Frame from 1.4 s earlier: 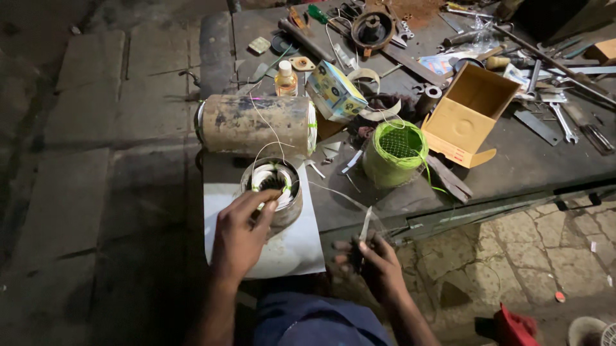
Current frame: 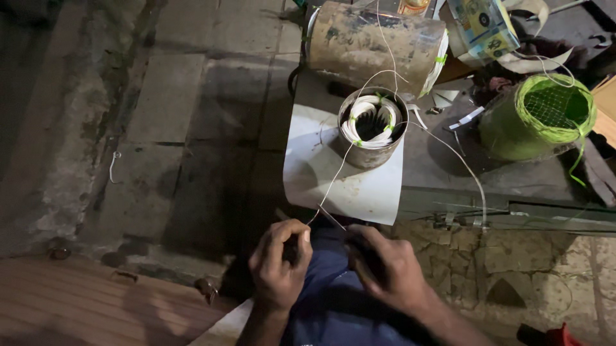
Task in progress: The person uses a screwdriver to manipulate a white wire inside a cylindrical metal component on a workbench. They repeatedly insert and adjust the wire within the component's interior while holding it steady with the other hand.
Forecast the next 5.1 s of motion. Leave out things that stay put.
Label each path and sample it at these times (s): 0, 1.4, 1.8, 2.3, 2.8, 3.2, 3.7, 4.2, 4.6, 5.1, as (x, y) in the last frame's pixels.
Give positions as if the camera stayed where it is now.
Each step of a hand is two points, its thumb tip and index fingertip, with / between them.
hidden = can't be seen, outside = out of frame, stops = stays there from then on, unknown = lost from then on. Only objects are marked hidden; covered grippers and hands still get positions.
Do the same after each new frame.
small knife with dark handle: (345, 231) (367, 239) (373, 236) (377, 236) (379, 233) (371, 228) (350, 234) (350, 232) hidden hidden
thin white lead wire: (334, 181) (343, 154) (338, 160) (350, 150) (337, 178) (335, 179) (334, 184) (336, 185) (332, 185) (332, 188)
left hand: (307, 231)/(300, 225) (299, 193)/(321, 175) (316, 184)/(348, 186) (325, 175)/(352, 156) (329, 221)/(324, 194) (324, 225)/(328, 222) (322, 235)/(315, 232) (319, 234)/(316, 236) (319, 233)/(314, 234) (320, 234)/(317, 239)
right hand: (353, 256)/(350, 229) (377, 261)/(370, 241) (382, 257)/(378, 237) (384, 256)/(380, 238) (386, 252)/(384, 234) (382, 251)/(379, 227) (364, 253)/(358, 230) (364, 251)/(356, 228) (363, 252)/(352, 227) (367, 257)/(353, 228)

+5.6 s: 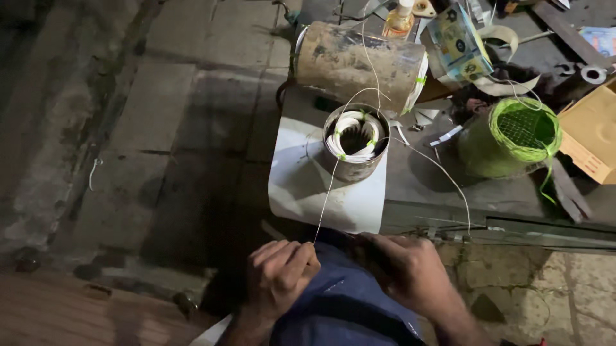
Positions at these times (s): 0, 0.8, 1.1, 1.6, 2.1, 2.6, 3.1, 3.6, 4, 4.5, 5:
small knife with dark handle: hidden (343, 245) (340, 242) (353, 242) (338, 244) (338, 244) (339, 244) (338, 245) (339, 246) (338, 239) (338, 233)
left hand: (305, 247)/(298, 260) (305, 245)/(302, 262) (309, 250)/(307, 253) (309, 251)/(305, 256) (315, 251)/(310, 252) (320, 265)/(313, 262) (311, 265)/(308, 264) (312, 258)/(307, 261) (307, 252)/(302, 259) (307, 250)/(306, 259) (311, 255)/(305, 264)
right hand: (366, 262)/(360, 239) (362, 267)/(348, 238) (369, 276)/(345, 235) (374, 271)/(355, 236) (372, 270)/(342, 236) (367, 268)/(363, 258) (368, 264)/(348, 241) (374, 275)/(346, 244) (357, 271)/(345, 244) (357, 281)/(346, 255) (354, 276)/(346, 254)

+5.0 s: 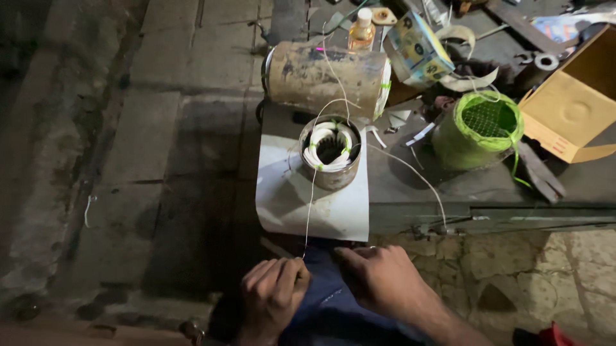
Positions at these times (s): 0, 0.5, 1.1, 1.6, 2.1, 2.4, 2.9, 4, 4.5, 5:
small knife with dark handle: (326, 238) (326, 233) (325, 230) (322, 221) (333, 238) (336, 262) (339, 271) (336, 265) (346, 257) hidden
left hand: (300, 263)/(294, 273) (298, 263)/(295, 268) (292, 247)/(293, 240) (290, 262)/(290, 256) (310, 277)/(318, 267) (312, 279)/(318, 273) (311, 279)/(318, 277) (302, 284)/(308, 274) (301, 273)/(309, 265) (309, 276)/(302, 260)
right hand: (345, 280)/(335, 259) (317, 251)/(329, 219) (312, 248)/(322, 224) (327, 236)/(333, 214) (361, 255)/(336, 229) (367, 279)/(345, 253) (366, 290)/(346, 260) (380, 271)/(356, 253) (375, 272)/(357, 251) (380, 267)/(367, 254)

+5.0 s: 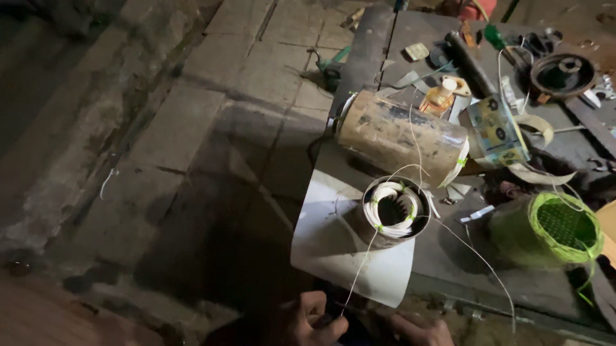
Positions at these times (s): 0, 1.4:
left hand: (337, 330)/(335, 313) (330, 334)/(332, 343)
right hand: (397, 331)/(386, 313) outside/(356, 320)

